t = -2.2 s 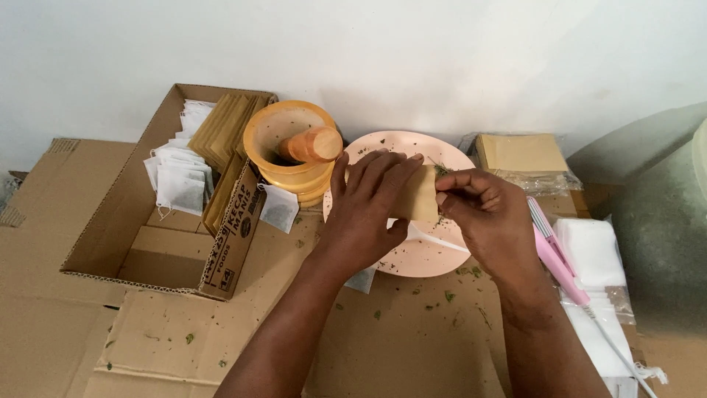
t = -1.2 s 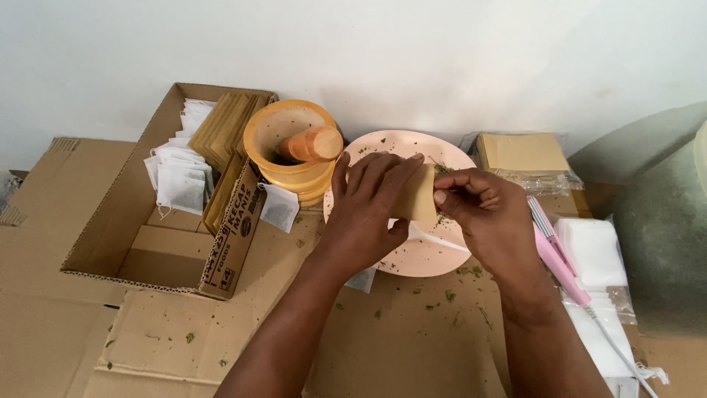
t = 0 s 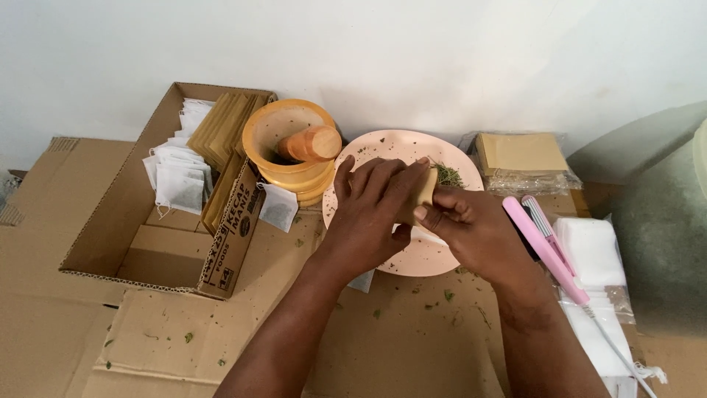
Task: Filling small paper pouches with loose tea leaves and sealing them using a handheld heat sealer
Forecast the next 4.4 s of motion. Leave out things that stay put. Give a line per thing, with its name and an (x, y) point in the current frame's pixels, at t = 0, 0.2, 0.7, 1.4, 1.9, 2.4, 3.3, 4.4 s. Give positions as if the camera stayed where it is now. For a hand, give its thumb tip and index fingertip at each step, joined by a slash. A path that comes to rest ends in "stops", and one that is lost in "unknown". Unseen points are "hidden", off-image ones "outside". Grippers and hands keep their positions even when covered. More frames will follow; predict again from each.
brown paper pouch: (421, 192) (419, 200) (419, 199) (415, 203) (410, 209) (338, 239) (336, 256) (342, 257)
white filled tea bag: (361, 281) (361, 281) (361, 281) (361, 281) (361, 281) (361, 281) (398, 242) (385, 244)
left hand: (402, 227)/(421, 169) (405, 230)/(421, 167) (393, 225)/(410, 160) (404, 229)/(413, 163) (395, 232)/(411, 171) (343, 272)/(341, 203) (336, 283)/(333, 226) (338, 283)/(334, 226)
right hand: (431, 205)/(422, 200) (429, 206)/(420, 197) (434, 212)/(429, 229) (421, 206)/(425, 231) (442, 204)/(434, 216) (378, 239)/(377, 216) (416, 220)/(412, 216) (397, 224)/(394, 220)

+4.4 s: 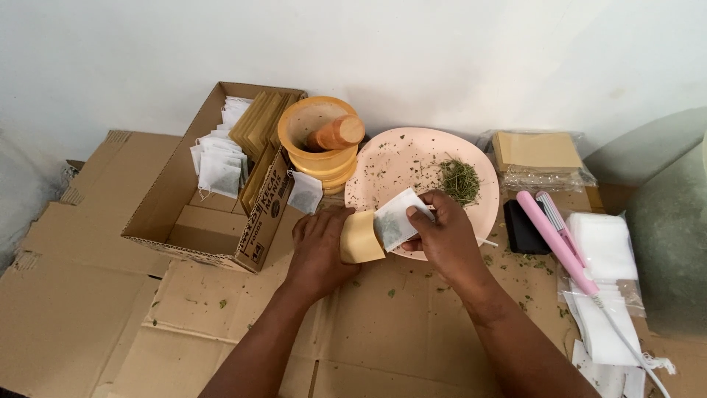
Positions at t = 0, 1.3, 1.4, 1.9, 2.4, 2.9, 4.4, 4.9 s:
brown paper pouch: (360, 238) (359, 235) (358, 236) (359, 236) (360, 237) (363, 239) (369, 268) (366, 257)
white filled tea bag: (400, 219) (395, 220) (395, 221) (393, 226) (392, 230) (391, 234) (394, 274) (388, 261)
left hand: (356, 261)/(354, 209) (354, 261)/(350, 207) (355, 260)/(351, 206) (356, 260)/(351, 209) (356, 261)/(353, 208) (357, 264)/(355, 208) (367, 300)/(390, 240) (373, 268)/(387, 243)
right hand: (412, 207)/(409, 205) (386, 228)/(400, 218) (393, 222)/(406, 215) (397, 226)/(407, 218) (400, 224)/(409, 215) (394, 230)/(405, 216) (400, 267)/(390, 263) (393, 264)/(394, 263)

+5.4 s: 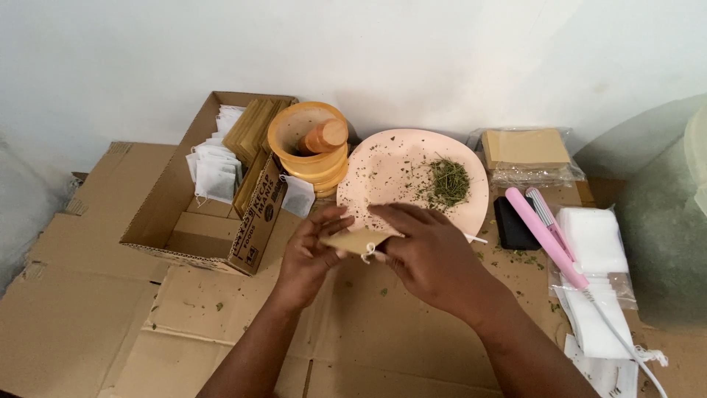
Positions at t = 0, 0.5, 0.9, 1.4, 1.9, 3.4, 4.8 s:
brown paper pouch: (359, 240) (385, 208) (389, 208) (385, 211) (383, 210) (380, 210) (373, 207)
left hand: (350, 247)/(340, 207) (359, 180)/(367, 169) (369, 185)/(373, 169) (362, 188)/(369, 171) (358, 186)/(366, 168) (353, 188)/(362, 170) (345, 186)/(350, 175)
right hand: (376, 255)/(380, 257) (403, 235)/(403, 232) (406, 231)/(412, 233) (409, 241)/(399, 242) (405, 239)/(404, 235) (398, 245)/(403, 240) (392, 228)/(391, 225)

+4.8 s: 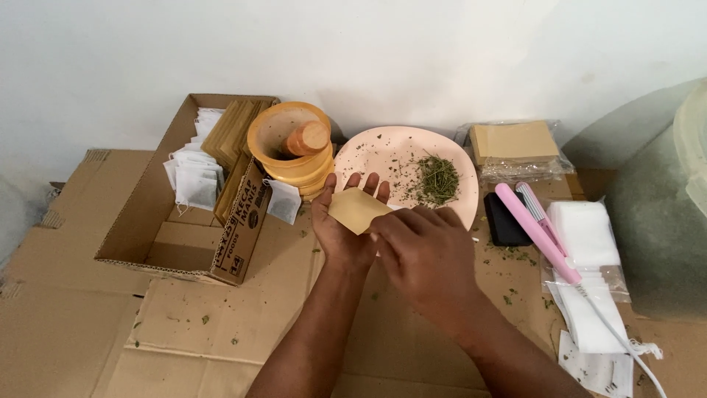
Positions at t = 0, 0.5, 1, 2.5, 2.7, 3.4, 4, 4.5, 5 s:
brown paper pouch: (358, 210) (356, 210) (359, 208) (361, 210) (360, 209) (363, 211) (363, 212) (362, 213) (396, 194)
left hand: (329, 189)/(334, 177) (325, 189)/(333, 179) (326, 189)/(333, 180) (330, 190)/(336, 181) (329, 189)/(335, 179) (335, 188)/(341, 179) (336, 189)/(341, 180) (333, 189)/(340, 179) (374, 186)/(368, 167)
right hand: (377, 232)/(376, 230) (408, 228)/(391, 220) (396, 249)/(369, 231) (397, 239)/(383, 219) (398, 245)/(373, 225) (404, 239)/(380, 224) (396, 243)/(382, 232) (412, 232)/(385, 206) (431, 201)/(413, 197)

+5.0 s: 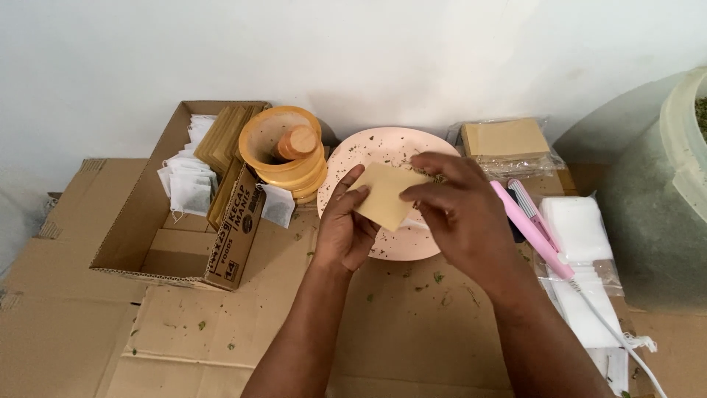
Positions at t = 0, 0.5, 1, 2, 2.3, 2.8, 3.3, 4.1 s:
brown paper pouch: (388, 195) (401, 192) (399, 202) (387, 231) (384, 230) (386, 222) (385, 222) (376, 216)
left hand: (366, 187)/(360, 168) (383, 191)/(371, 165) (387, 210)/(379, 188) (393, 216)/(390, 217) (389, 214)/(388, 214) (377, 211)/(375, 215) (377, 212)/(375, 216) (364, 204)/(367, 204)
right hand: (421, 200)/(402, 197) (436, 190)/(441, 144) (433, 191)/(434, 145) (420, 205)/(410, 173) (416, 204)/(407, 173) (416, 199)/(407, 170) (421, 196)/(407, 167) (490, 171)/(488, 153)

